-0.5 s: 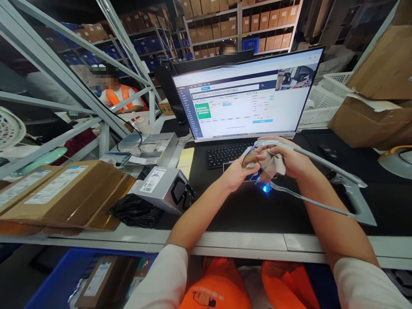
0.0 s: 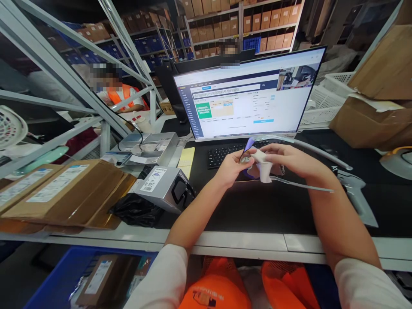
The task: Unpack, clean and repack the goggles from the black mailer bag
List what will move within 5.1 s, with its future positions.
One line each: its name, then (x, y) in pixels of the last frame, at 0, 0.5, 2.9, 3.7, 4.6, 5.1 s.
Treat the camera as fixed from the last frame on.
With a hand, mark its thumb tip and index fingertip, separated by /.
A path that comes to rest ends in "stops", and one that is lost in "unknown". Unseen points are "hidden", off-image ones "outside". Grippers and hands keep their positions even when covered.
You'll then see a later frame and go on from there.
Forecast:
grey-framed goggles with tinted lens: (259, 161) (263, 163) (251, 165) (251, 177) (230, 154) (249, 164)
light grey cleaning cloth: (263, 167) (268, 171) (264, 186) (259, 177) (258, 173) (258, 171)
left hand: (256, 159)/(257, 152) (257, 163)/(259, 155) (246, 168)/(249, 153) (260, 182)/(262, 164) (227, 155)/(220, 144) (256, 172)/(238, 161)
right hand: (263, 158)/(259, 155) (264, 155)/(270, 153) (249, 172)/(253, 187) (248, 169)/(248, 184) unknown

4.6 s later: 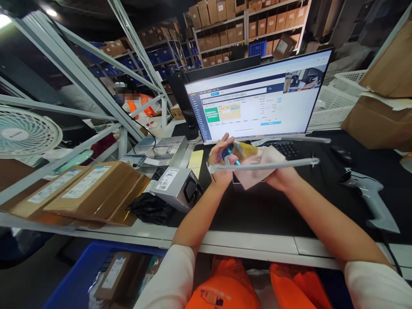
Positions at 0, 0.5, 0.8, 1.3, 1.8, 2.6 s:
grey-framed goggles with tinted lens: (238, 154) (256, 164) (251, 164) (255, 166) stops
light grey cleaning cloth: (266, 173) (266, 171) (252, 174) (256, 172) (255, 173) (255, 169)
left hand: (235, 155)/(228, 145) (263, 172)/(246, 161) (256, 172)/(241, 161) (258, 174)/(244, 164) (259, 176)/(244, 164) (261, 172)/(244, 162)

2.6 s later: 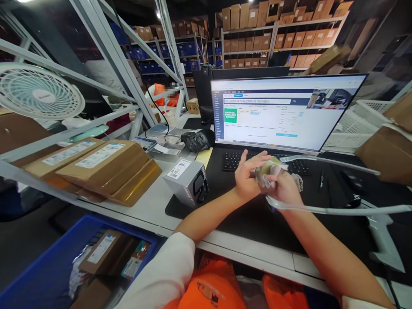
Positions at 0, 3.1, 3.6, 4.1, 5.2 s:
grey-framed goggles with tinted lens: (272, 174) hidden hidden hidden (273, 162)
light grey cleaning cloth: (270, 176) hidden hidden hidden (285, 171)
silver goggles box: (187, 180) (189, 181) (172, 181) (156, 180) (156, 180)
left hand: (279, 180)/(263, 167) (196, 200)/(158, 172) unknown

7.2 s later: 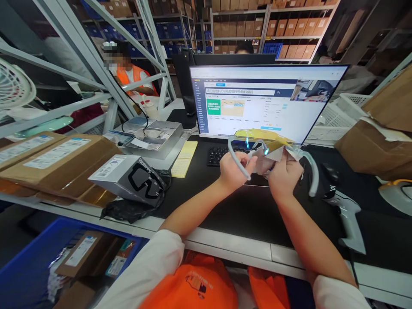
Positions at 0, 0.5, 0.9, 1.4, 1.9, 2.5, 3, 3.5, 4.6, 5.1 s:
grey-framed goggles with tinted lens: (264, 146) (255, 149) (250, 150) (250, 151) (250, 152) (274, 139) (263, 156) (261, 156) (258, 158) (268, 171)
light grey cleaning cloth: (270, 160) (271, 159) (264, 161) (264, 161) (264, 160) (272, 159) (268, 165) (267, 161) (281, 159) (282, 160)
left hand: (256, 158)/(246, 164) (259, 155)/(248, 157) (252, 155)/(243, 156) (249, 155)/(246, 156) (251, 156)/(245, 154) (263, 191)/(253, 188) (260, 173)/(255, 134) (260, 165)/(258, 141) (253, 164)/(251, 145) (261, 180)/(274, 166)
right hand: (282, 147)/(271, 157) (269, 153)/(262, 157) (262, 157)/(257, 152) (262, 156)/(257, 153) (261, 156)/(256, 155) (292, 139)/(283, 143) (276, 144)/(269, 153) (267, 148)/(262, 153) (297, 143)/(290, 150) unknown

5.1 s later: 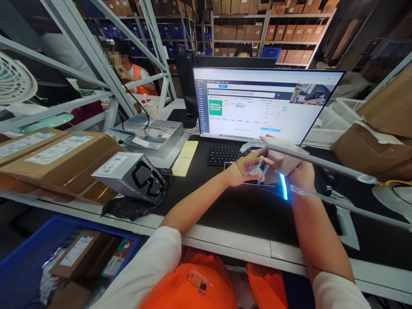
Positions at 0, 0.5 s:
left hand: (263, 177)/(274, 165) (257, 165)/(268, 154)

